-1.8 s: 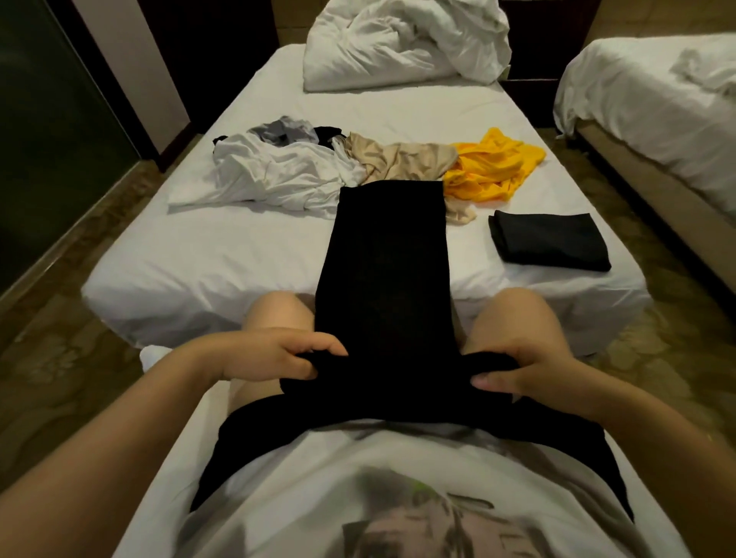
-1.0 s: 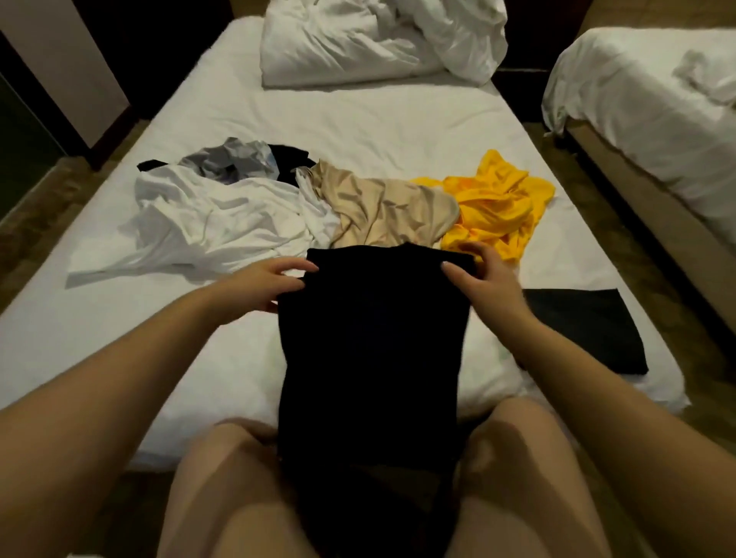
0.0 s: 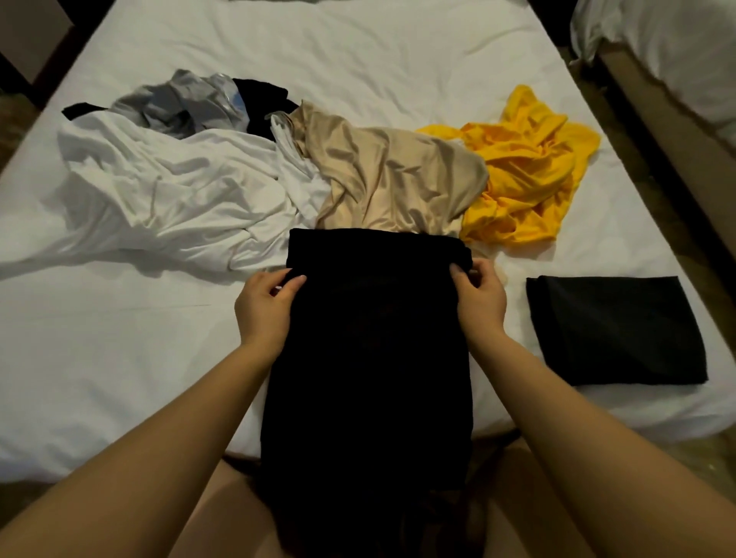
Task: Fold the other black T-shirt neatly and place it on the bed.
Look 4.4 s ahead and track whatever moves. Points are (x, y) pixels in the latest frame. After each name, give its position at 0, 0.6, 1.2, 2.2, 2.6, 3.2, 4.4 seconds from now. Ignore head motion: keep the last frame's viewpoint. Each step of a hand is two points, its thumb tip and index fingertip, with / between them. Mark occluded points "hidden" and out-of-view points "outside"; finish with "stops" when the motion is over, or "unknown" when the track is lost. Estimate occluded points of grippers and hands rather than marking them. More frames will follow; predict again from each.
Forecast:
black T-shirt: (370, 357) (372, 359) (376, 398) (378, 525) (374, 549) (382, 426) (366, 371)
left hand: (295, 273)/(295, 272) (319, 409)/(287, 380) (290, 491)/(289, 472) outside outside (262, 368)/(264, 361) (356, 370)/(351, 342)
right hand: (454, 264)/(453, 265) (441, 394)/(452, 386) (453, 491)/(447, 473) outside/(503, 552) outside (486, 360)/(489, 368) (379, 354)/(397, 315)

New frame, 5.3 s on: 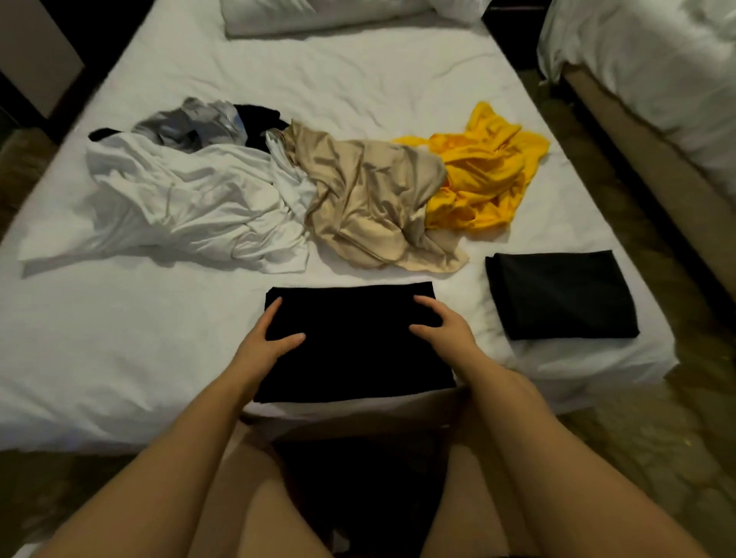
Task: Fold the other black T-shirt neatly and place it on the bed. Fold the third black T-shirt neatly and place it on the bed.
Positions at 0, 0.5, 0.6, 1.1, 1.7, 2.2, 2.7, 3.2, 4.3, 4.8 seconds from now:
black T-shirt: (357, 343) (539, 300) (574, 283) (562, 297) (563, 305) stops
black T-shirt with white neck label: (259, 122) (259, 122) (259, 122) (259, 122) (259, 122) (259, 122) (259, 122) (259, 122) (189, 27) outside
left hand: (304, 331)/(284, 294) (472, 290)/(445, 235) (508, 277)/(478, 224) (513, 296)/(482, 259) (511, 254)/(484, 225) (396, 248)/(361, 197) (256, 183)/(216, 135) (234, 137)/(214, 110) (218, 61)/(182, 16) outside
right hand: (411, 324)/(413, 295) (585, 289)/(586, 252) (618, 275)/(620, 239) (608, 291)/(605, 263) (612, 243)/(626, 203) (524, 221)/(534, 161) (371, 188)/(376, 165) (274, 133)/(271, 107) outside outside

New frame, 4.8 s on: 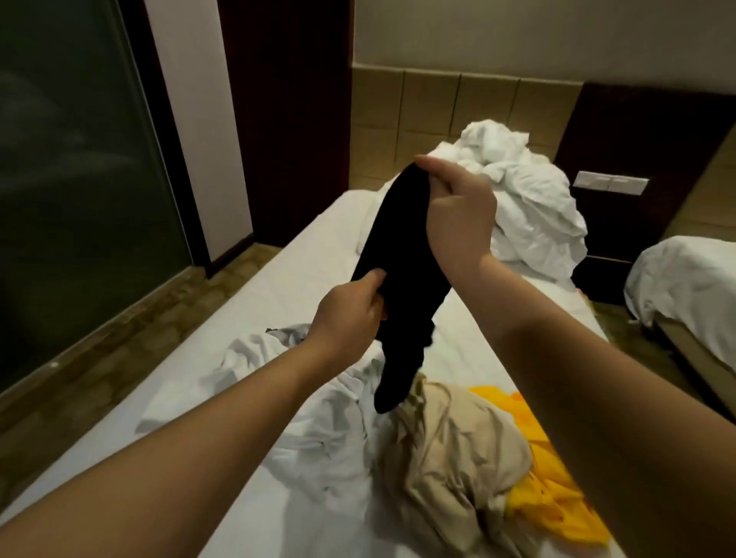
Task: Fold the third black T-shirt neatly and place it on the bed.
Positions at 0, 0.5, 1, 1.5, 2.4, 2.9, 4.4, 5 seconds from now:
black T-shirt with white neck label: (405, 270) outside outside (448, 549) outside outside outside outside
left hand: (381, 283)/(391, 291) (484, 355)/(585, 364) (463, 413)/(535, 424) (477, 463)/(465, 413) (475, 425)/(468, 393) outside/(561, 485) (462, 383)/(477, 373) (437, 470)/(449, 466)
right hand: (435, 176)/(415, 156) (649, 371)/(595, 325) (476, 539)/(475, 476) (561, 356)/(531, 352) (483, 443)/(469, 466) (556, 407)/(534, 399) (490, 440)/(530, 315) outside/(702, 250)

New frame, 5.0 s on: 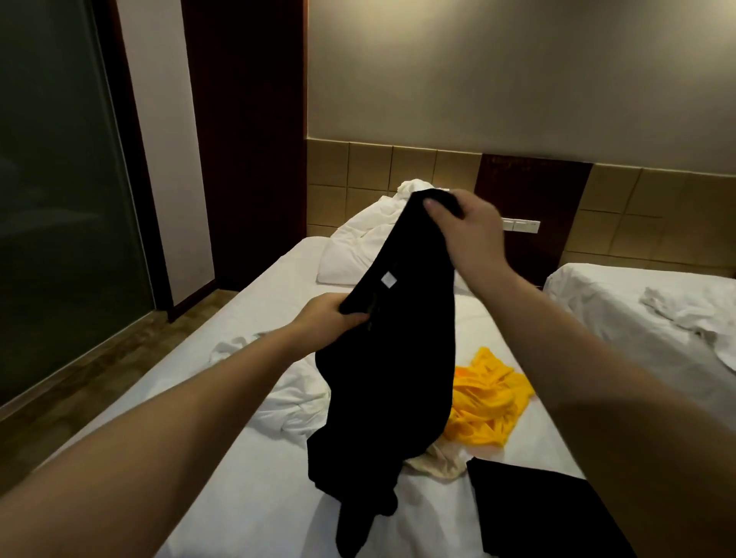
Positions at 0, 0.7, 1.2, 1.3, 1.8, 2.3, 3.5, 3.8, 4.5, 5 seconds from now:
black T-shirt with white neck label: (389, 368) (383, 333) (382, 347) (390, 345) (398, 408) (390, 500) (369, 392) (365, 323) (425, 333) (435, 346)
left hand: (362, 312)/(368, 313) (307, 174)/(304, 213) (308, 213)/(289, 217) (306, 201)/(293, 202) (337, 271)/(352, 276) (398, 333)/(408, 335) (383, 263)/(403, 268) (396, 164)/(414, 163) (382, 270)/(389, 276) (395, 303)/(409, 297)
right hand: (428, 197)/(423, 200) (497, 182)/(494, 193) (498, 201)/(490, 214) (507, 186)/(500, 200) (471, 275)/(458, 280) (408, 339)/(401, 333) (387, 269)/(388, 260) (401, 163)/(403, 175) (428, 166)/(423, 165) (443, 170)/(442, 166)

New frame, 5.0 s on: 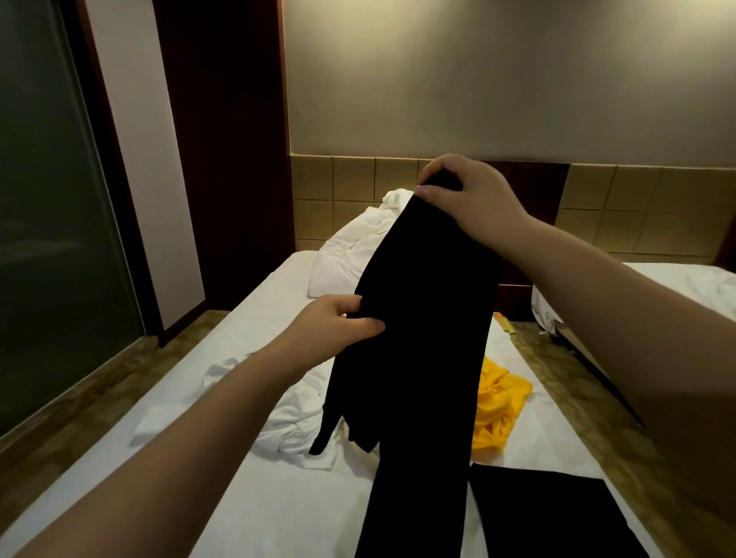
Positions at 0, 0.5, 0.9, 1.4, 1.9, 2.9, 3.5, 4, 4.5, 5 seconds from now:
black T-shirt with white neck label: (420, 357) (427, 361) (435, 369) (423, 400) (423, 392) (385, 356) (393, 333) (398, 356) (365, 357) (385, 345)
left hand: (378, 317)/(391, 310) (334, 301)/(352, 321) (362, 365)/(366, 366) (419, 295)/(434, 299) (380, 336)/(383, 335) (312, 196)/(324, 194) (287, 185)/(300, 200) (303, 246)/(309, 228) (290, 186)/(285, 180) (287, 198)/(273, 195)
right hand: (415, 185)/(414, 181) (468, 196)/(463, 189) (442, 214)/(437, 206) (412, 274)/(406, 268) (439, 262)/(432, 243) (449, 243)/(450, 237) (457, 196)/(448, 179) (458, 232)/(434, 186) (454, 201)/(449, 152) (463, 196)/(462, 172)

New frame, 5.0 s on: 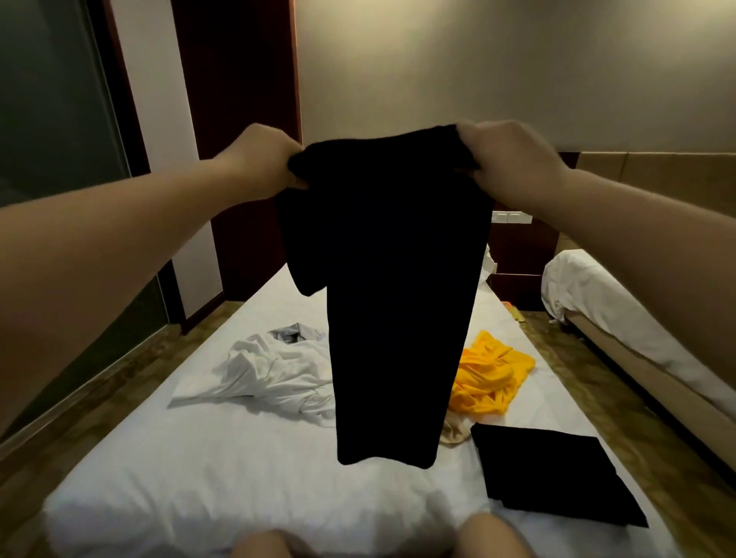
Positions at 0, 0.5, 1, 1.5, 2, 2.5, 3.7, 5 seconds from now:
black T-shirt with white neck label: (393, 293) (385, 308) (407, 289) (415, 299) (410, 278) (402, 213) outside (390, 487)
left hand: (313, 171)/(301, 170) (322, 162)/(315, 158) (333, 172)/(323, 170) (341, 176)/(342, 171) (357, 171)/(357, 174) (342, 198)/(333, 192) outside (356, 421)/(350, 417)
right hand: (457, 167)/(456, 146) (467, 165)/(474, 152) (481, 157)/(480, 142) (464, 182)/(456, 170) (443, 156)/(451, 152) (443, 192)/(455, 180) outside (437, 412)/(441, 422)

